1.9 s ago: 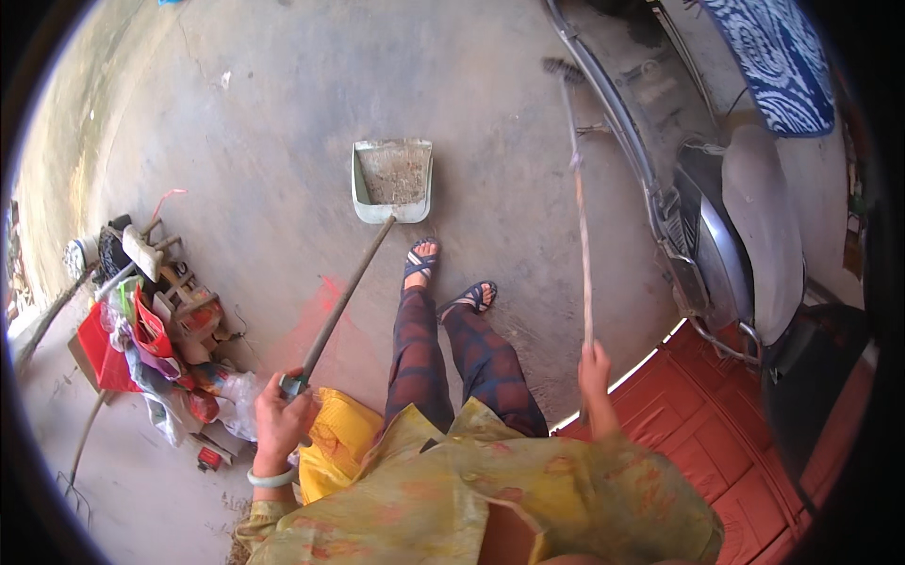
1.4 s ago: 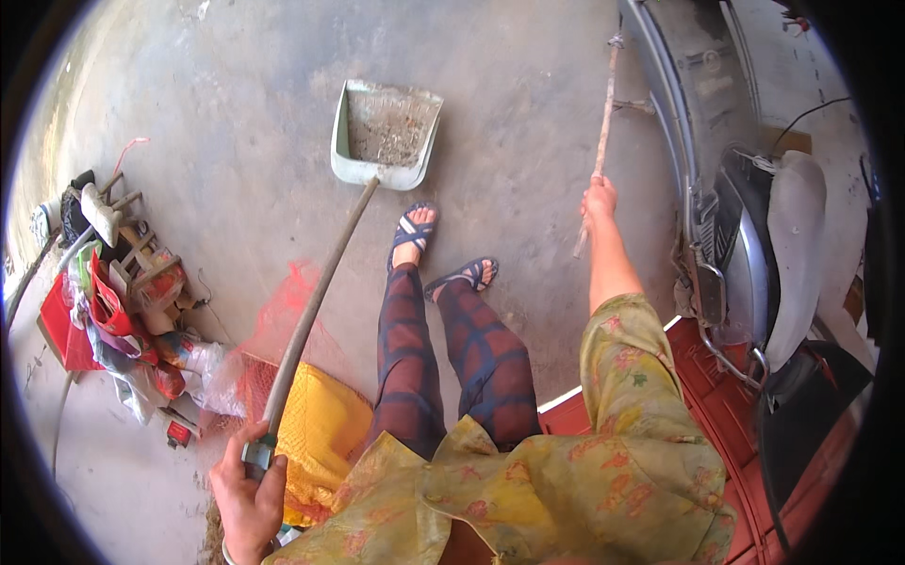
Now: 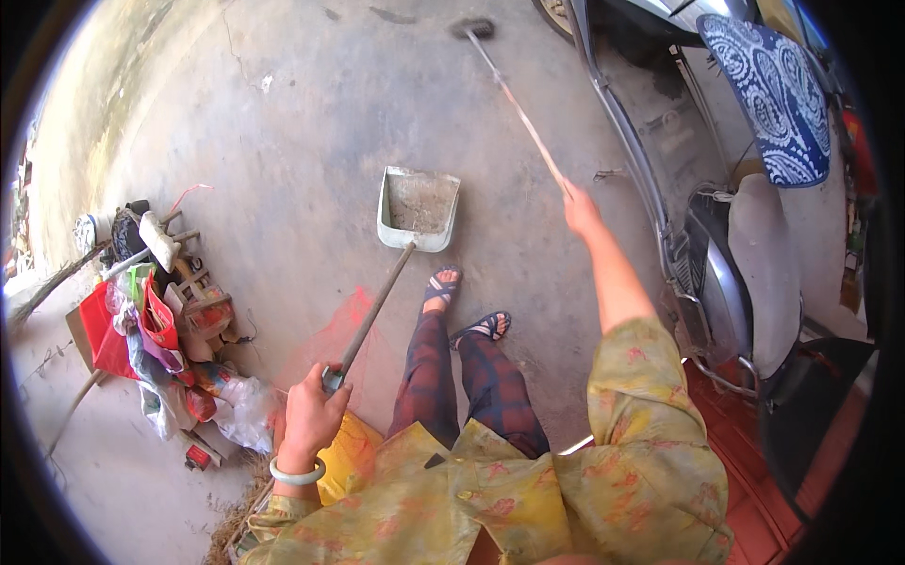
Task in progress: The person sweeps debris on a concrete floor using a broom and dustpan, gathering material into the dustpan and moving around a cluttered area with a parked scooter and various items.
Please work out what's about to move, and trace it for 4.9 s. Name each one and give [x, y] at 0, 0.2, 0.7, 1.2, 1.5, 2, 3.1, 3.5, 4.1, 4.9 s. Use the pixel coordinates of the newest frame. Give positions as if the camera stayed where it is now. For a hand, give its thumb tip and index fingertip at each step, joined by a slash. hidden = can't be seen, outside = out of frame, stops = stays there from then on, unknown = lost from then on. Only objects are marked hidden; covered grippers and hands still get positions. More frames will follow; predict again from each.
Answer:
pale green long-handled dustpan: [417, 216] [412, 218] [424, 210] [417, 213] [414, 221] [411, 225] [378, 243] [364, 248] [364, 262] [334, 268]
wooden-handled broom: [518, 109] [568, 189] [565, 97] [594, 194] [572, 285] [579, 169] [413, 92] [406, 87] [605, 292] [381, 143]
left hand: [348, 387]/[336, 372] [350, 385]/[339, 371] [350, 385]/[339, 368] [354, 378]/[342, 362] [357, 369]/[346, 353] [353, 365]/[341, 348] [337, 400]/[327, 384] [338, 415]/[328, 402] [336, 403]/[327, 387] [323, 420]/[313, 406]
right hand: [565, 198]/[563, 181] [608, 323]/[610, 303] [598, 184]/[599, 170] [608, 295]/[612, 276] [607, 415]/[611, 392] [604, 260]/[605, 242] [485, 162]/[480, 144] [486, 139]/[472, 127] [693, 404]/[689, 384] [486, 188]/[469, 174]

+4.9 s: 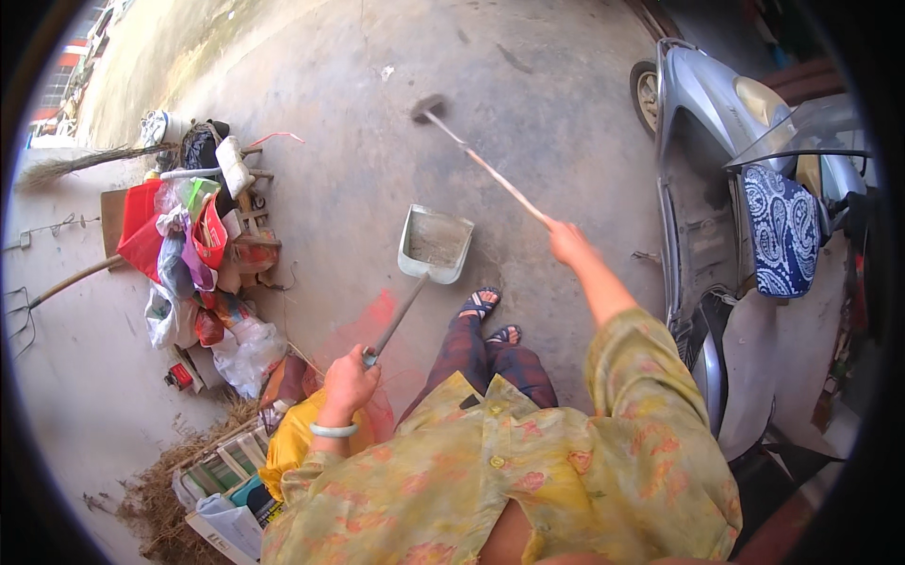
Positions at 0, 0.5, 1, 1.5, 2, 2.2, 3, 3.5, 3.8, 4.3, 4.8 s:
pale green long-handled dustpan: [434, 251] [431, 228] [467, 91] [475, 67] [484, 61] [489, 60] [507, 111] [550, 180] [558, 223] [528, 242] [509, 242]
wooden-handled broom: [492, 171] [615, 335] [606, 128] [609, 87] [595, 250] [595, 229] [615, 220] [590, 371] [623, 291] [585, 381] [589, 227]
left hand: [377, 368]/[369, 355] [362, 323]/[356, 313] [374, 190]/[369, 182] [375, 133]/[372, 126] [381, 116]/[379, 108] [382, 117]/[381, 109] [397, 164]/[393, 153] [413, 233]/[411, 219] [428, 253]/[427, 241] [409, 287]/[406, 271] [387, 292]/[387, 276]
right hand: [558, 235]/[548, 220] [634, 440]/[638, 423] [606, 206]/[611, 196] [597, 125]/[605, 122] [586, 369]/[593, 355] [595, 349]/[600, 334] [611, 321]/[618, 307] [572, 477]/[577, 465] [603, 370]/[609, 358] [568, 476]/[575, 464] [591, 308]/[595, 293]

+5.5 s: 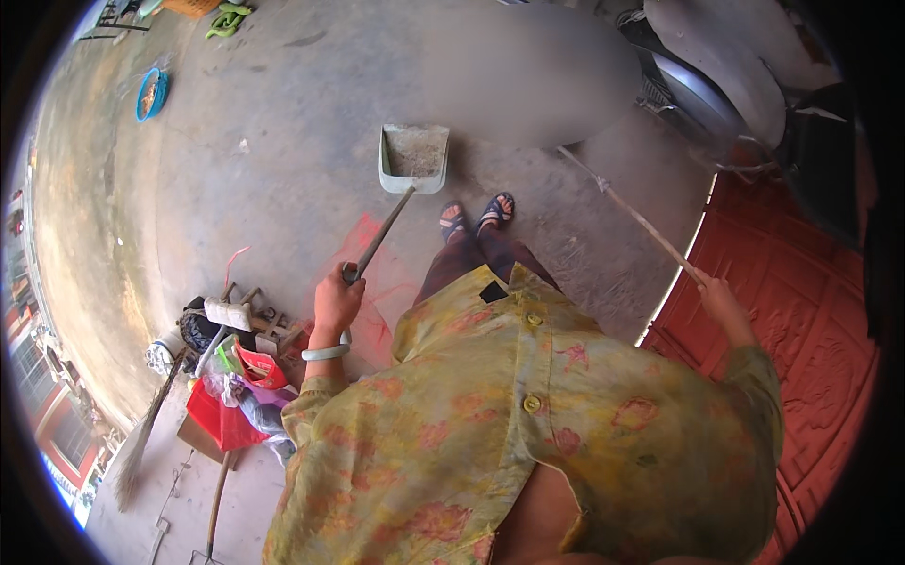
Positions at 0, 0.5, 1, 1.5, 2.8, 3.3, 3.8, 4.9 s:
pale green long-handled dustpan: [413, 164] [414, 185] [478, 175] [556, 170] [581, 155] [579, 160] [584, 166] [610, 174]
wooden-handled broom: [629, 210] [525, 167] [684, 244] [624, 171] [645, 191] [620, 160] [661, 243] [647, 206]
left hand: [361, 280]/[353, 269] [362, 302]/[353, 290] [430, 289]/[420, 281] [496, 276]/[484, 268] [536, 233]/[526, 219] [530, 242]/[521, 229] [533, 242]/[526, 229] [546, 237]/[537, 223]
right hand: [700, 285]/[693, 265] [618, 227]/[603, 209] [739, 302]/[734, 288] [686, 228]/[676, 214] [681, 279]/[679, 266] [667, 249]/[663, 234] [694, 328]/[690, 321] [642, 294]/[645, 283]

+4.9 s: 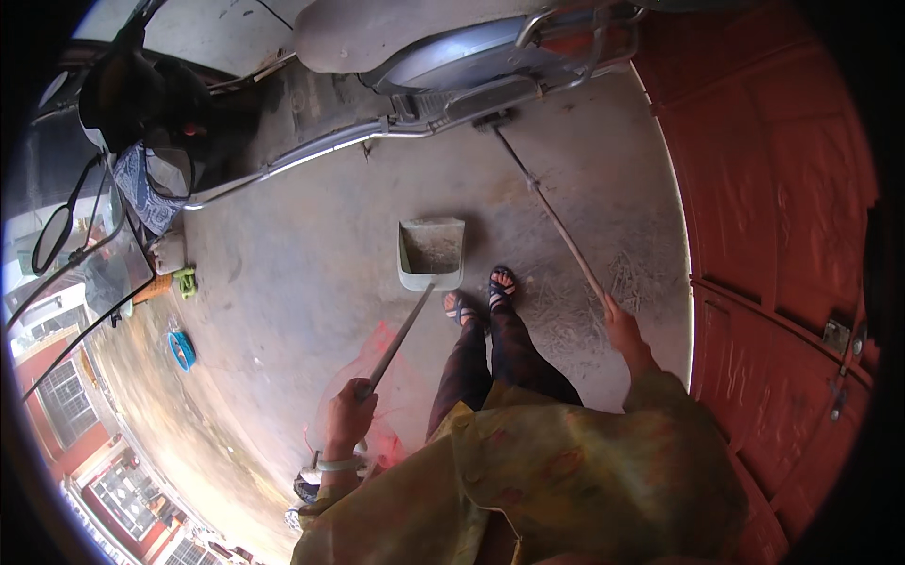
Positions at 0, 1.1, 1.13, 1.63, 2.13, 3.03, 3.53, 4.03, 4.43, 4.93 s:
pale green long-handled dustpan: [431, 261] [435, 278] [437, 278] [496, 262] [562, 231] [581, 226] [567, 230] [561, 231] [555, 237] [550, 234]
wooden-handled broom: [549, 209] [588, 258] [586, 254] [606, 201] [634, 170] [668, 169] [644, 238] [670, 209] [644, 258] [671, 187]
left hand: [372, 396]/[366, 385] [352, 389]/[347, 376] [353, 389]/[348, 375] [394, 377]/[387, 364] [456, 359]/[445, 343] [489, 354]/[479, 340] [476, 354]/[467, 340] [465, 358]/[457, 342] [453, 358]/[445, 343] [459, 364]/[449, 348]
right hand: [606, 311]/[607, 294] [629, 364]/[633, 346] [627, 359]/[630, 341] [643, 289]/[645, 275] [660, 262]/[661, 246] [676, 250]/[678, 240] [661, 343]/[658, 330] [669, 286]/[670, 276] [657, 366]/[651, 355] [678, 252]/[675, 244]

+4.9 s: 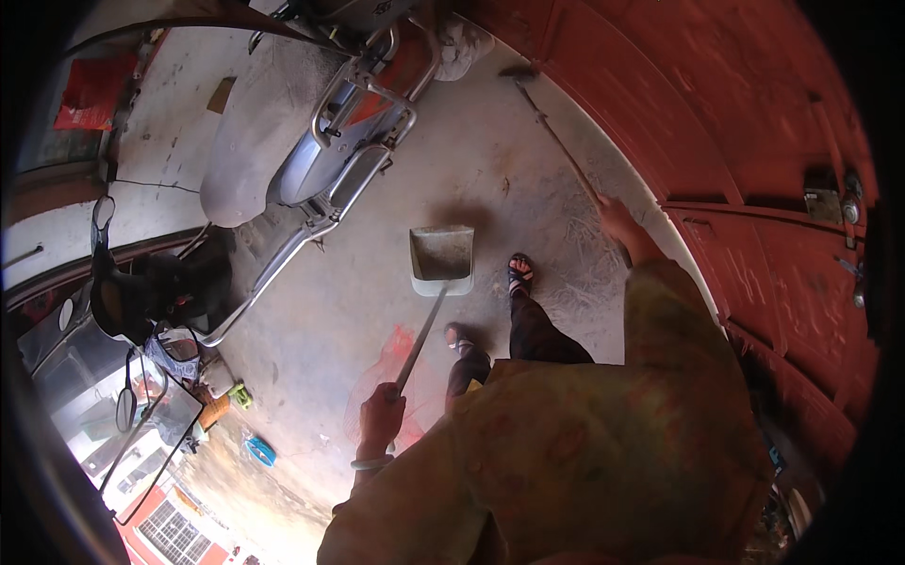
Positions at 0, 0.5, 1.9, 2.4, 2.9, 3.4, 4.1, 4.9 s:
pale green long-handled dustpan: [441, 267] [443, 274] [430, 295] [435, 292] [449, 272] [463, 252] [462, 264] [446, 274]
wooden-handled broom: [560, 145] [546, 242] [542, 217] [509, 178] [520, 108] [545, 158] [485, 163] [498, 173]
left hand: [403, 399]/[394, 389] [406, 396]/[398, 386] [394, 409]/[388, 398] [396, 410]/[388, 399] [418, 405]/[409, 394] [426, 395]/[416, 384] [416, 400]/[407, 389] [395, 409]/[386, 397]
right hand: [597, 204]/[593, 196] [616, 333]/[613, 321] [578, 290]/[577, 277] [582, 249]/[578, 232] [602, 135]/[595, 125] [624, 228]/[618, 213] [508, 246]/[512, 228] [556, 238]/[553, 222]

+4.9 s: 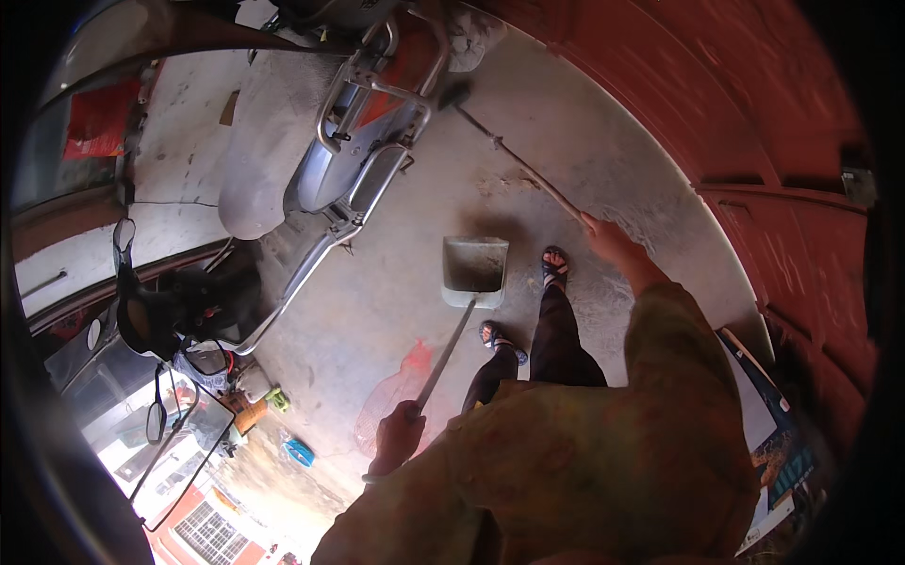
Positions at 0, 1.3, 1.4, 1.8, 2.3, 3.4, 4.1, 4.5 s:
pale green long-handled dustpan: [474, 277] [471, 295] [466, 300] [454, 317] [448, 335] [439, 338] [434, 356] [434, 355]
wooden-handled broom: [523, 165] [557, 253] [557, 226] [533, 151] [534, 284] [488, 178] [529, 293] [490, 266]
left hand: [423, 418]/[414, 406] [434, 425]/[427, 414] [433, 427]/[426, 416] [435, 439]/[428, 429] [437, 437]/[431, 429] [448, 444]/[441, 437] stops
right hand: [589, 233]/[585, 215] [643, 320]/[637, 301] [642, 301]/[638, 282] [567, 210]/[569, 198] [619, 361]/[617, 341] [540, 234]/[540, 216] [627, 346]/[622, 323] [596, 300]/[584, 283]

